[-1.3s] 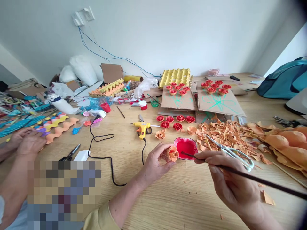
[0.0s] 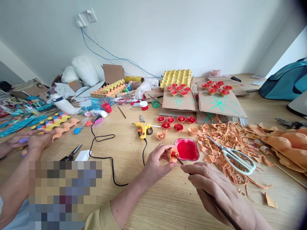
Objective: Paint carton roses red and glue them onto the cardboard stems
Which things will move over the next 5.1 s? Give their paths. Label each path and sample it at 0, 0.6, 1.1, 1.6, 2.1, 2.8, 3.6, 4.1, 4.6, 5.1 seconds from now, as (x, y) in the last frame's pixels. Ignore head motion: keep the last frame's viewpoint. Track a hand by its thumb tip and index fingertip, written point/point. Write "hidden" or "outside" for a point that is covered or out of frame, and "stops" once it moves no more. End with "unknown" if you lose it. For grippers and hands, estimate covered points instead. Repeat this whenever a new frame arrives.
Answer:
long dark paintbrush: (212, 199) (212, 199) (212, 198) (218, 193) (220, 196) (217, 152) (238, 190) (227, 192) (219, 195) (242, 185)
right hand: (201, 184)/(187, 183) (199, 184)/(187, 185) (197, 183)/(186, 185) (200, 180)/(190, 183) (201, 180)/(190, 183) (201, 156)/(197, 156) (207, 176)/(201, 173) (205, 183)/(197, 182) (203, 183)/(192, 185) (214, 177)/(208, 176)

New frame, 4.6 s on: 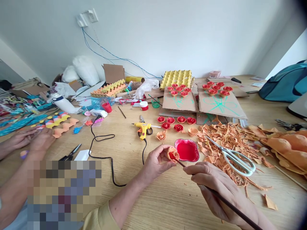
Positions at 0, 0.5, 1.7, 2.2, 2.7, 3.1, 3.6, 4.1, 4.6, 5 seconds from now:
long dark paintbrush: (219, 196) (242, 186) (223, 194) (242, 175) (238, 187) (238, 190) (220, 155) (223, 152) (239, 184) (234, 191)
right hand: (203, 184)/(192, 186) (214, 178)/(208, 177) (201, 183)/(196, 181) (215, 172)/(214, 170) (205, 177)/(200, 176) (206, 177)/(201, 177) (203, 158)/(198, 158) (205, 158)/(200, 160) (206, 174)/(199, 172) (202, 175)/(196, 173)

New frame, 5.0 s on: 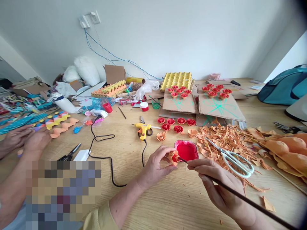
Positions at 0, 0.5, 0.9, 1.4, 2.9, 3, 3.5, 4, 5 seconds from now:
orange carton rose: (174, 158) (173, 157) (175, 156) (174, 155) (171, 152) (172, 152) (173, 153) (175, 156) (173, 156)
long dark paintbrush: (233, 192) (238, 177) (239, 171) (238, 181) (224, 158) (221, 155) (240, 156) (223, 193) (220, 185)
left hand: (178, 167)/(177, 152) (178, 166)/(175, 152) (177, 164)/(176, 150) (174, 162)/(173, 148) (175, 159)/(172, 146) (174, 159)/(172, 146) (175, 160)/(174, 147) (177, 163)/(175, 150) (177, 164)/(176, 150)
right hand: (201, 176)/(195, 173) (201, 170)/(199, 168) (211, 164)/(207, 163) (209, 171)/(203, 170) (204, 160)/(198, 158) (204, 160)/(198, 159) (210, 160)/(204, 158) (202, 183)/(193, 180) (204, 181)/(196, 179)

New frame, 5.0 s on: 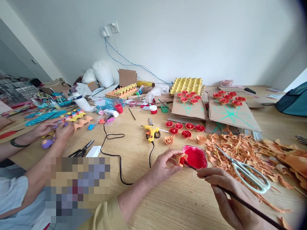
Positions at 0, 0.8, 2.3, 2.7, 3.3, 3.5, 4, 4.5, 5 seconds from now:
orange carton rose: (182, 160) (150, 131) (177, 154) (180, 159) (182, 162) (181, 161) (181, 162) (181, 164) (181, 166)
long dark paintbrush: (232, 195) (246, 183) (235, 158) (251, 168) (248, 179) (248, 183) (249, 184) (248, 197) (249, 195)
left hand: (185, 169)/(185, 155) (151, 134)/(149, 126) (173, 155)/(178, 147) (175, 159)/(183, 155) (177, 162)/(185, 158) (178, 163)/(184, 156) (178, 165)/(184, 157) (181, 171)/(183, 157) (182, 173)/(183, 160)
right hand: (214, 189)/(206, 185) (222, 174)/(213, 166) (218, 165)/(212, 162) (235, 167)/(228, 164) (222, 174)/(218, 173) (224, 177)/(221, 176) (227, 179)/(223, 178) (218, 187)/(212, 183) (219, 187)/(212, 184)

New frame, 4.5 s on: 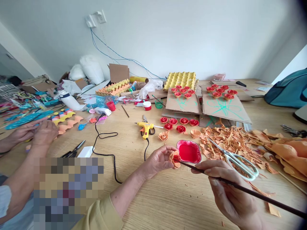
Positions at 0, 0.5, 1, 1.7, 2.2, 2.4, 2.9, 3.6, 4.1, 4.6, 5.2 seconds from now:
long dark paintbrush: (238, 187) (239, 185) (241, 179) (242, 184) (237, 162) (227, 157) (222, 151) (242, 181) (238, 190) (233, 192) (241, 190)
right hand: (211, 179)/(205, 177) (212, 179)/(205, 177) (214, 176)/(210, 173) (210, 176)/(208, 172) (211, 161)/(207, 160) (207, 161)/(206, 162) (207, 158)/(207, 159) (214, 172)/(208, 169) (210, 177)/(203, 174) (208, 180)/(201, 175) (208, 175)/(204, 173)

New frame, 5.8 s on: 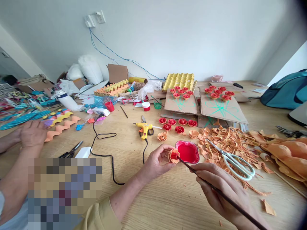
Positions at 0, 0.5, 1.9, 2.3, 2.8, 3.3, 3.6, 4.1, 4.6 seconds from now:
orange carton rose: (174, 157) (173, 154) (165, 154) stops
long dark paintbrush: (221, 194) (238, 178) (230, 150) (226, 154) (225, 163) (227, 171) (233, 157) (253, 145) (255, 145)
left hand: (179, 166)/(174, 151) (177, 164)/(174, 148) (167, 163)/(165, 147) (169, 154)/(171, 154) (167, 155)/(170, 158) (164, 156)/(167, 160) (161, 154)/(164, 157) (149, 142)/(147, 150) (152, 144)/(152, 147)
right hand: (201, 179)/(194, 176) (205, 171)/(203, 166) (221, 149)/(219, 149) (212, 153)/(210, 152) (202, 162)/(201, 158) (200, 167)/(196, 162) (216, 156)/(215, 153) (243, 141)/(245, 143) (239, 142)/(239, 144)

